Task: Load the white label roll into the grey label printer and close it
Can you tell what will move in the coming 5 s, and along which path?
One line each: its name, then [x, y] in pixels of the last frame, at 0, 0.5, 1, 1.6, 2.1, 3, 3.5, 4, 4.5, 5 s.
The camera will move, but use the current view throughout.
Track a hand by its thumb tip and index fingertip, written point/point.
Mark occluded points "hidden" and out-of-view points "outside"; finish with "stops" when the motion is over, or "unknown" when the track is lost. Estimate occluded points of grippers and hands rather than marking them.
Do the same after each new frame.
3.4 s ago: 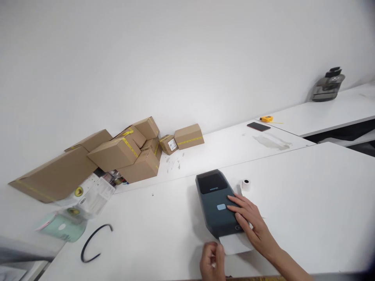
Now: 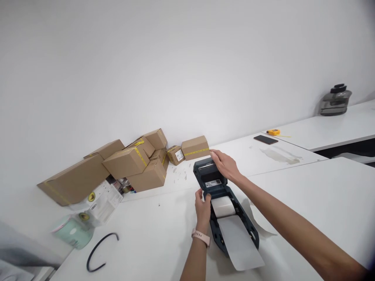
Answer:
large white label roll: [223, 206] [223, 206] [224, 207] [249, 201] [273, 196] [236, 185] stops
small white label roll: [251, 195] [251, 195] [251, 195] [251, 195] [251, 195] [251, 195] [246, 199] [222, 208] [225, 209] [224, 215]
left hand: [207, 192]/[203, 189] [207, 197]/[206, 193] [206, 198]/[202, 191] [206, 197]/[201, 191] [207, 197]/[202, 191] [208, 197]/[203, 191] [208, 197]/[203, 190] [208, 198]/[203, 191] [212, 198]/[206, 191] [231, 239]/[237, 239]
right hand: [212, 153]/[208, 151] [217, 185]/[213, 184] [222, 219]/[210, 203] unknown

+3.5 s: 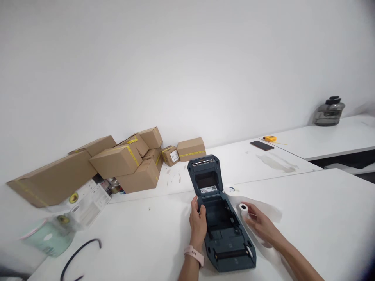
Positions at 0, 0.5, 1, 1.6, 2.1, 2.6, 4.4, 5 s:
grey label printer: [220, 215] [218, 214] [219, 216] [218, 213] [219, 216] [224, 225] stops
small white label roll: [244, 211] [219, 221] [220, 219] [220, 227] [220, 226] [220, 223] hidden hidden
left hand: [202, 204]/[197, 196] [202, 205]/[197, 197] [206, 205]/[200, 197] [226, 256]/[233, 256] [230, 275]/[239, 278] [233, 279]/outside [242, 272]/outside [200, 260]/[195, 243]
right hand: [241, 213]/[239, 205] [222, 225]/[218, 219] [223, 223]/[217, 222] [220, 224]/[221, 225] [212, 168]/[208, 165] [230, 197]/[224, 197] [258, 245]/[245, 228] [231, 245]/[223, 232]

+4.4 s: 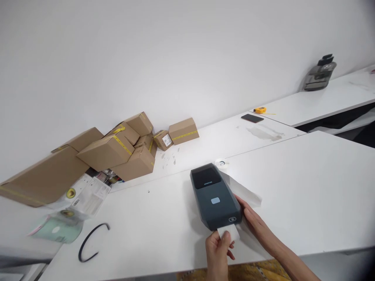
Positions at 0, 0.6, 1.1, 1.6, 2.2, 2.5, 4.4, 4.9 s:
grey label printer: [214, 197] [214, 197] [213, 195] [211, 189] [214, 193] [213, 190] stops
small white label roll: hidden hidden hidden [211, 195] [209, 190] [209, 186] [210, 188] [251, 177]
left hand: [229, 229]/[233, 236] [194, 226]/[190, 214] [186, 209]/[185, 196] [201, 181]/[191, 175] [197, 183]/[192, 171] [197, 181]/[188, 167] [195, 182]/[185, 171] [195, 182]/[186, 171]
right hand: [244, 206]/[233, 194] [221, 210]/[214, 201] [229, 194]/[223, 176] [204, 151]/[199, 145] [208, 183]/[203, 184] [204, 164]/[197, 165] [211, 193]/[205, 190] [251, 179]/[247, 174]

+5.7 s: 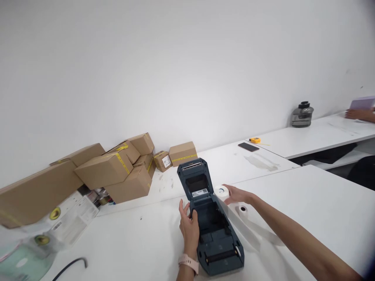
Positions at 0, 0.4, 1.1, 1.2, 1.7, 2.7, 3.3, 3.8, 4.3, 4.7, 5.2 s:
grey label printer: [211, 219] [211, 217] [209, 219] [210, 217] [210, 220] [212, 229] [214, 229] [214, 228] [212, 229] stops
large white label roll: [221, 194] [218, 198] [209, 221] stops
left hand: [193, 209]/[182, 200] [193, 211]/[184, 202] [193, 212]/[186, 202] [193, 212]/[190, 204] [196, 216]/[193, 208] [197, 237]/[189, 226] [204, 243]/[197, 233] outside [223, 276]/outside [187, 261]/[194, 259] [191, 244]/[190, 230]
right hand: [225, 203]/[217, 191] [226, 210]/[214, 195] [210, 235]/[200, 216] [209, 234]/[200, 215] [201, 197]/[200, 194] [232, 233]/[229, 218] [234, 237]/[229, 222] [245, 238]/[231, 224] [242, 241]/[230, 227] [219, 247]/[212, 237] [239, 238]/[229, 219]

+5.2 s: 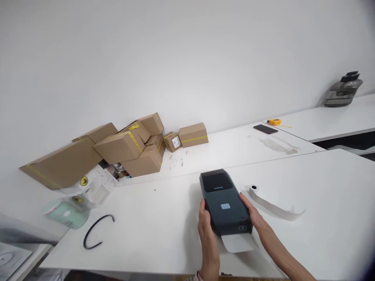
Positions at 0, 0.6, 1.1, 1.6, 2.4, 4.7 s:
grey label printer: [224, 203] [223, 197] [221, 193] stops
large white label roll: [219, 193] [219, 193] [219, 193] [218, 190] [251, 172] [236, 173]
small white label roll: [253, 190] [253, 190] [253, 190] [253, 190] hidden [221, 191]
left hand: [203, 211]/[201, 200] [196, 179]/[193, 173] [206, 185]/[201, 179] [204, 184]/[199, 179] [204, 183]/[196, 179] [209, 185]/[203, 179]
right hand: [251, 210]/[241, 194] [227, 156]/[220, 148] [214, 131]/[211, 135] [216, 203]/[207, 186] [261, 179]/[238, 162] [210, 192]/[208, 187]

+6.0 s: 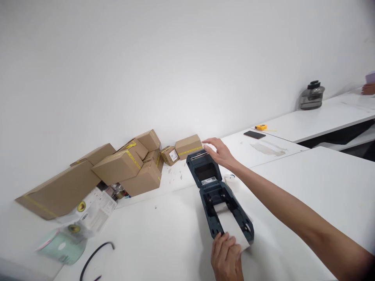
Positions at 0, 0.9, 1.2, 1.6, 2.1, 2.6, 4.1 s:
grey label printer: [220, 201] [224, 211] [223, 211] [222, 209] [223, 210] [223, 210] [221, 203]
left hand: [237, 250]/[243, 251] [234, 255]/[238, 251] [229, 245]/[221, 226] [225, 242]/[222, 228] [234, 244]/[245, 258] [237, 250]/[243, 271] [209, 198]/[201, 193]
right hand: [204, 150]/[201, 149] [240, 220]/[240, 202] [243, 225]/[232, 212] [246, 224]/[232, 215] [253, 239]/[239, 221] [236, 228]/[226, 216] [212, 159]/[209, 152]

